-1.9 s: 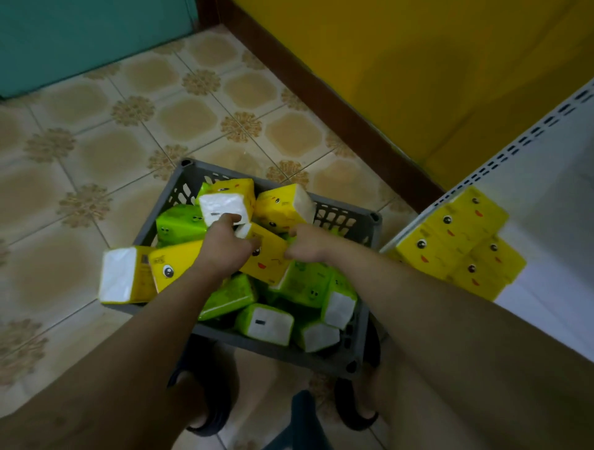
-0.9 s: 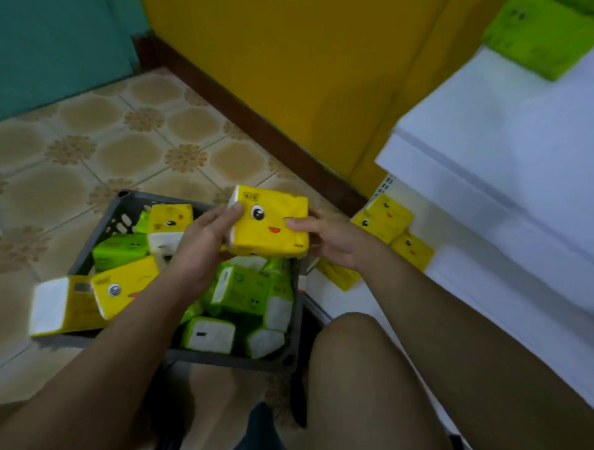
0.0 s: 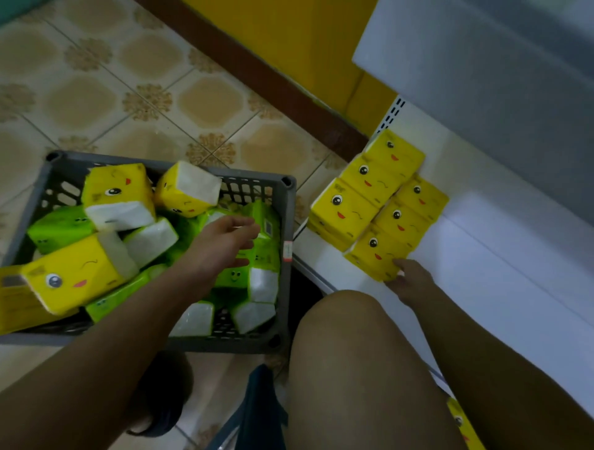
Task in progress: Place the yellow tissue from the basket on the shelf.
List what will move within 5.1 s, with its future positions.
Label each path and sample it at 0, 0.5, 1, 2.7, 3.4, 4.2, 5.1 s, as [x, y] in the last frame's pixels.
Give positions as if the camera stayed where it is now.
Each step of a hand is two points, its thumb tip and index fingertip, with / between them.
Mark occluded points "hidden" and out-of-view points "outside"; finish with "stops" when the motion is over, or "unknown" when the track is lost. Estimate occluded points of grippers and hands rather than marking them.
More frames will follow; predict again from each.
yellow tissue pack: [79, 272] [79, 272] [80, 270] [435, 195] [431, 186] stops
yellow tissue pack: [20, 302] [20, 302] [20, 302] [20, 302] [20, 302] [44, 290] [210, 198]
left hand: [257, 225]/[255, 221] [186, 257]/[177, 248] [45, 280]/[7, 289] [306, 222]/[305, 206] [251, 216]/[246, 207] [26, 292]/outside [157, 183]/[161, 176]
right hand: [390, 263]/[397, 266] [228, 206]/[235, 208] [83, 283]/[100, 274] [419, 211]/[436, 212] [385, 177]/[376, 176] [107, 252]/[133, 242] [210, 174]/[206, 185]

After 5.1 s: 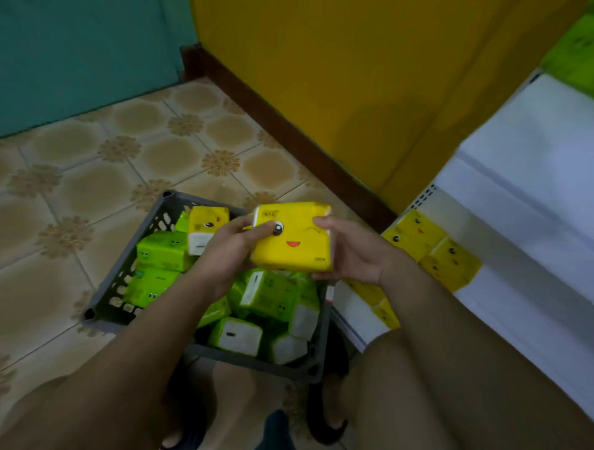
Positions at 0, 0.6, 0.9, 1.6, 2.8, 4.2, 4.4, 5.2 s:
yellow tissue pack: [292, 237] [435, 303] [431, 288] [430, 273] stops
yellow tissue pack: [208, 229] [208, 229] [208, 229] [208, 229] [219, 215] [410, 298] stops
left hand: [274, 221]/[265, 217] [351, 248]/[345, 248] [338, 257]/[334, 260] [299, 261]/[290, 256] [215, 209]/[197, 213] [323, 265]/[315, 251] [308, 253]/[300, 242] [247, 247]/[244, 200]
right hand: [310, 220]/[296, 227] [437, 311]/[434, 306] [423, 302]/[429, 307] [407, 282]/[407, 281] [263, 250]/[274, 246] unknown

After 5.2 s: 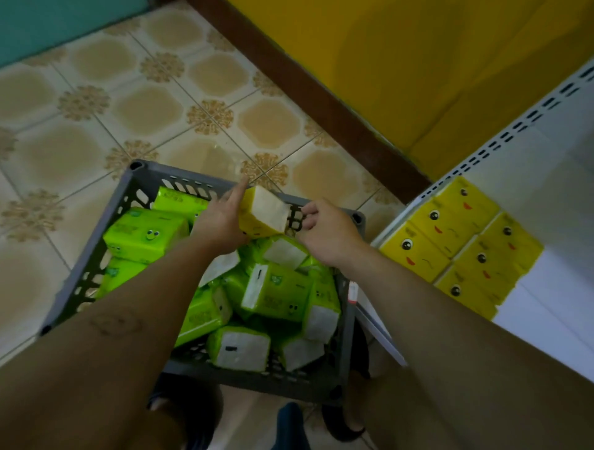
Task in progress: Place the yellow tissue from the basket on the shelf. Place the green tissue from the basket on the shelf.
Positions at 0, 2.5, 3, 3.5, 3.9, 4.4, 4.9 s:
yellow tissue pack: [264, 212] hidden hidden [534, 301] stops
green tissue pack: [276, 292] [276, 292] [276, 292] [276, 292] [276, 292] [285, 296] [291, 290]
left hand: [252, 235]/[245, 174] [438, 308]/[430, 287] [445, 320]/[433, 298] [390, 305]/[375, 292] [283, 290]/[257, 270] [290, 284]/[258, 275] [309, 298]/[279, 272]

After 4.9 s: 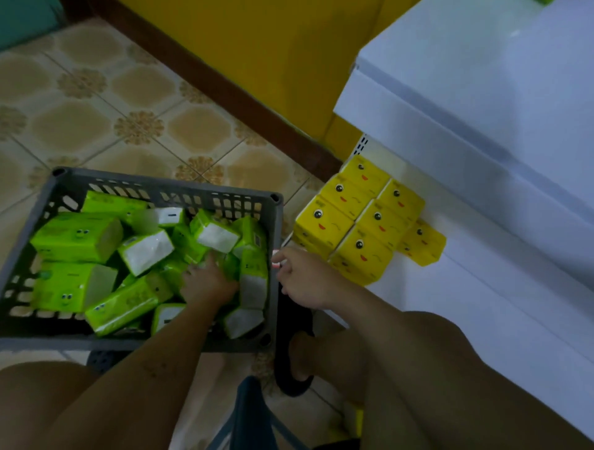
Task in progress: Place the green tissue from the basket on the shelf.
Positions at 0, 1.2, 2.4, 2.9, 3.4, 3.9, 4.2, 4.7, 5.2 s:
green tissue pack: [224, 268] hidden outside outside outside stops
green tissue pack: [167, 317] [167, 317] [167, 317] [167, 317] [167, 317] [167, 317] [167, 317] [183, 321] [164, 252]

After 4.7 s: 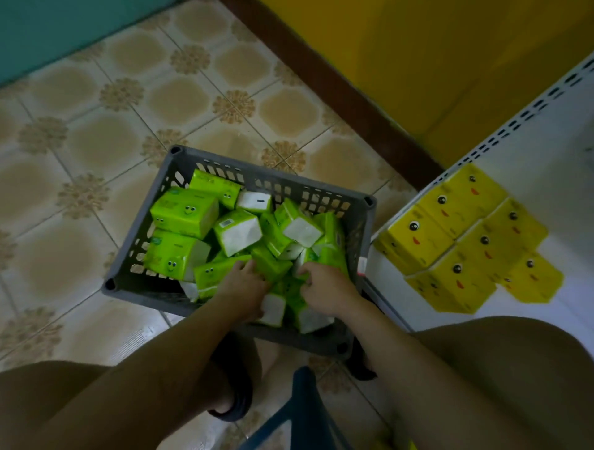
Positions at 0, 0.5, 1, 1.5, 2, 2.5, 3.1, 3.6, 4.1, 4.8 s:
green tissue pack: [267, 309] [282, 253] [362, 317] outside outside outside outside outside outside outside
green tissue pack: [217, 275] [217, 275] [217, 275] [217, 275] [217, 275] [217, 275] [217, 275] [217, 275] [217, 275] [229, 273]
left hand: [264, 308]/[267, 280] [250, 239]/[241, 253] [285, 258]/[318, 247] unknown
right hand: [303, 285]/[297, 270] [317, 254]/[328, 238] [387, 348]/[415, 255] unknown

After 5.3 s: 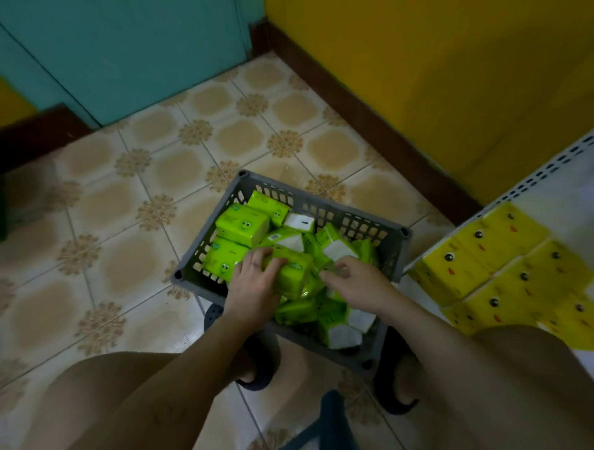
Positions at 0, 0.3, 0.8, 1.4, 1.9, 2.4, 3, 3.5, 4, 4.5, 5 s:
green tissue pack: [287, 271] [341, 266] outside outside outside outside outside stops
green tissue pack: [361, 315] [361, 315] [361, 315] [361, 315] [361, 315] [361, 315] [361, 315] [361, 303] [355, 286] [370, 244] [557, 352]
left hand: [272, 300]/[282, 262] [334, 310]/[332, 254] outside/[519, 154] unknown
right hand: [316, 269]/[329, 265] [349, 270]/[355, 261] outside unknown

